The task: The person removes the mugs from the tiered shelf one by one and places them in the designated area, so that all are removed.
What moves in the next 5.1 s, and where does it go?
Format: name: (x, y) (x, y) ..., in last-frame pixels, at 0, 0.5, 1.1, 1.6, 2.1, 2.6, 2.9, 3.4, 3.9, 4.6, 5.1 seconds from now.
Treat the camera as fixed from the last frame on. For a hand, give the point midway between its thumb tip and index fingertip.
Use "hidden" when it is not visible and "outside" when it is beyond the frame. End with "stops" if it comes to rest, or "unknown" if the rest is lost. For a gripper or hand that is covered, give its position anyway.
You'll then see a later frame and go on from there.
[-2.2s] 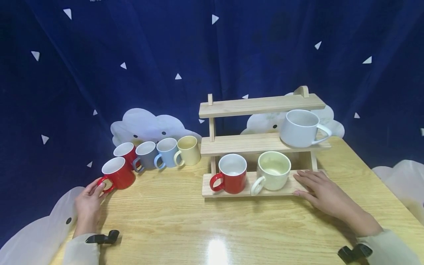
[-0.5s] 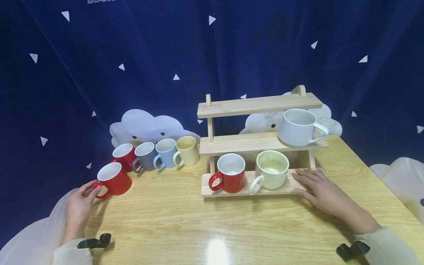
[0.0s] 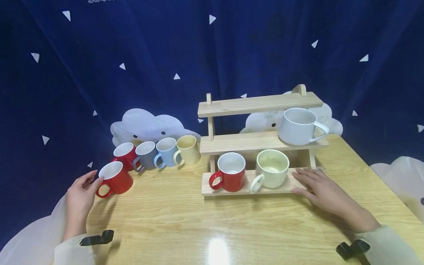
left hand: (101, 174) (126, 157) (172, 147) (216, 147) (251, 146) (282, 146) (297, 143) (317, 134) (327, 129) (325, 131) (316, 134)

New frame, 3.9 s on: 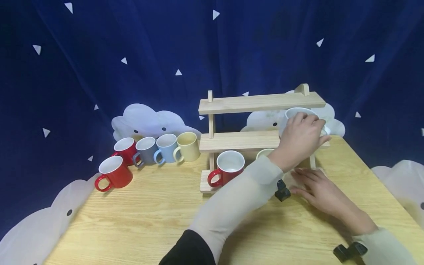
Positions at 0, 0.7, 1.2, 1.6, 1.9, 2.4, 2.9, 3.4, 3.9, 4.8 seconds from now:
large white mug: (299, 123) (299, 123) (296, 125) (293, 127) (290, 128) (287, 128) (285, 129) (282, 131) (278, 128) (241, 123)
left hand: (329, 130) (326, 131) (318, 135) (303, 135) (293, 134) (283, 132) (277, 131) (270, 130) (261, 127) (224, 124)

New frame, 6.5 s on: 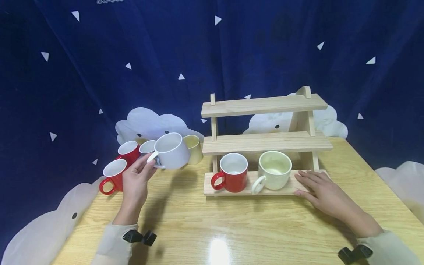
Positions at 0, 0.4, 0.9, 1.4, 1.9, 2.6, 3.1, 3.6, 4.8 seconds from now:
large white mug: (172, 151) (166, 159) (158, 167) (153, 175) (147, 175) (145, 172) stops
left hand: (156, 158) (150, 166) (143, 174) (137, 181) (132, 181) (131, 178) (129, 178) (126, 178) (167, 167)

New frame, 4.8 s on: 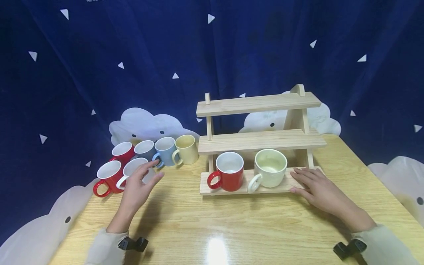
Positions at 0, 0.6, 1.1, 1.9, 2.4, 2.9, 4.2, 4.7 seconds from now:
red mug: (230, 172) (230, 172) (230, 172) (230, 172) (230, 171) (230, 172) (206, 168) (189, 166)
left hand: (162, 167) (186, 167) (202, 170) (217, 176) (218, 177) (218, 177) (191, 174) (174, 173)

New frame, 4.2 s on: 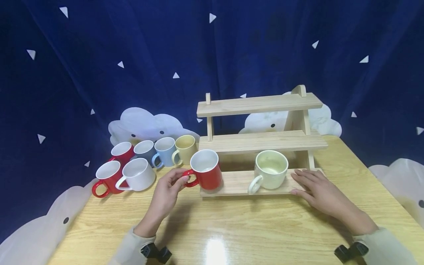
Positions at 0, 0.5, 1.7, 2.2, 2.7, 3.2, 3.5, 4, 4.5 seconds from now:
red mug: (207, 169) (189, 167) (164, 171) stops
left hand: (191, 175) (174, 174) (154, 179) (152, 178) (151, 178) (151, 175) (164, 174) (195, 174) (222, 178)

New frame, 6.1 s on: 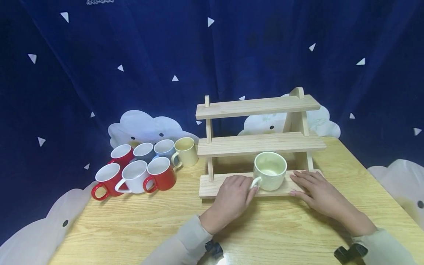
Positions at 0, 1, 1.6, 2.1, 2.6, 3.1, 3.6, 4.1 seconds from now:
pale green-cream mug: (270, 172) (259, 176) (246, 181) (228, 180) (206, 178) (188, 174) stops
left hand: (256, 185) (241, 182) (227, 186) (209, 186) (186, 187) (171, 186) (171, 184) (175, 182)

